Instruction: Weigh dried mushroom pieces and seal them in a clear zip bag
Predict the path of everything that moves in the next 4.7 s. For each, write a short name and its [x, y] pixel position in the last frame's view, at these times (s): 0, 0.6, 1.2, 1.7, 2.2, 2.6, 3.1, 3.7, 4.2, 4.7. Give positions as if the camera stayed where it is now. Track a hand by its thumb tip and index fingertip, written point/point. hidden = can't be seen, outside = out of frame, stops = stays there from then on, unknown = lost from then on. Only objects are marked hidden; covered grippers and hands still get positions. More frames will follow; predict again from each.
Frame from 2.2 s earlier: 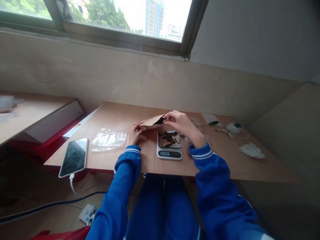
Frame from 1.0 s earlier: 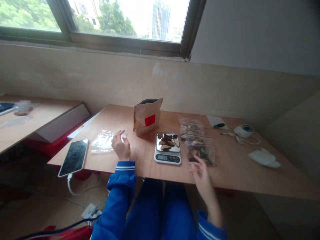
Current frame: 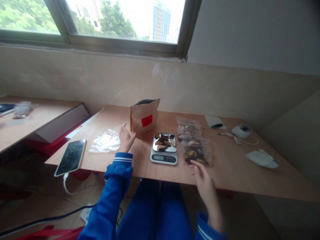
clear zip bag: [108, 140] [119, 138] [147, 152] [145, 160] [147, 137] [149, 139] [148, 140] [149, 141] [153, 144] [142, 144]
dried mushroom pieces: [164, 142] [164, 142] [164, 142] [164, 142] [163, 142] [165, 143] [165, 141] [167, 137] [156, 133] [161, 139]
left hand: [134, 132]/[126, 123] [127, 146]/[128, 145] [152, 176]/[155, 165] [137, 163]/[135, 157] [143, 137]/[140, 134] [147, 137]/[143, 136] [146, 137]/[142, 137] [147, 139]/[143, 139] [151, 142]/[147, 141] [140, 139]/[135, 140]
right hand: [193, 167]/[190, 163] [184, 164]/[180, 161] [158, 159]/[156, 159] [157, 160]/[154, 161] [158, 146]/[166, 136] [158, 146]/[164, 139] [161, 143]/[163, 140] [170, 126]/[169, 131] [149, 130]/[152, 137] [155, 142]/[161, 132]

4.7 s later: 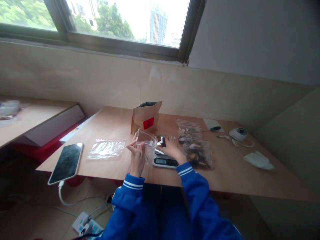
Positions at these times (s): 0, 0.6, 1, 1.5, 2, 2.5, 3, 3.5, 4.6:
clear zip bag: [146, 148] [150, 149] [156, 150] [153, 152] [143, 151] [147, 152] [160, 153] [164, 161] [163, 170]
dried mushroom pieces: [163, 142] [170, 142] [170, 129] [151, 147] [142, 146] [145, 148] [160, 157] [163, 164] [160, 173]
left hand: [143, 143]/[138, 143] [146, 144]/[141, 145] [152, 146]/[148, 145] [147, 145]/[143, 145] [135, 150]/[130, 144] [139, 149]/[135, 146] [147, 156]/[145, 149] [149, 150]/[148, 151] [143, 156]/[144, 158]
right hand: [157, 144]/[163, 135] [168, 140]/[168, 140] [165, 126]/[164, 126] [165, 126]/[155, 130] [160, 139]/[158, 138] [162, 139]/[160, 133] [174, 150]/[167, 148] [184, 155]/[181, 153] [185, 159]/[181, 158]

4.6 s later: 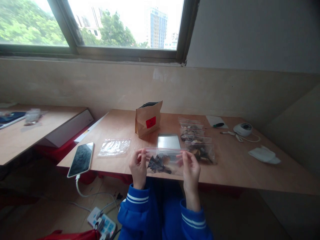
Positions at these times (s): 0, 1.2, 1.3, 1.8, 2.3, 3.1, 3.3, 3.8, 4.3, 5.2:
clear zip bag: [164, 163] [168, 165] [169, 166] [170, 165] [167, 165] [168, 167] stops
dried mushroom pieces: [161, 164] [165, 167] [166, 167] [168, 166] [167, 167] [167, 169] stops
left hand: [145, 150]/[147, 153] [151, 154]/[152, 155] [153, 154]/[152, 155] [156, 155]/[157, 156] [156, 155]/[156, 157] [155, 158]/[155, 157] [159, 160]/[158, 156] [158, 159]/[158, 159] [159, 163]/[160, 160] [163, 161]/[163, 161]
right hand: [184, 153]/[181, 153] [184, 157]/[181, 155] [186, 157]/[182, 156] [189, 158]/[185, 158] [180, 159]/[176, 156] [183, 160]/[178, 160] [183, 160]/[179, 159] [178, 161]/[176, 161] stops

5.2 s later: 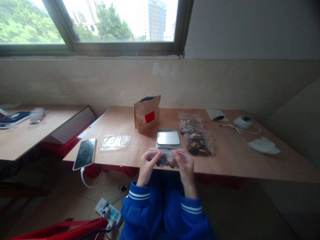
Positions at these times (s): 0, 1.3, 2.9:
clear zip bag: [167, 159] [166, 160] [196, 139]
dried mushroom pieces: [166, 161] [166, 162] [196, 141]
left hand: [160, 153]/[161, 153] [165, 154]/[165, 154] [146, 124]/[136, 119]
right hand: [174, 152]/[173, 154] [166, 154]/[165, 154] [188, 140]/[199, 134]

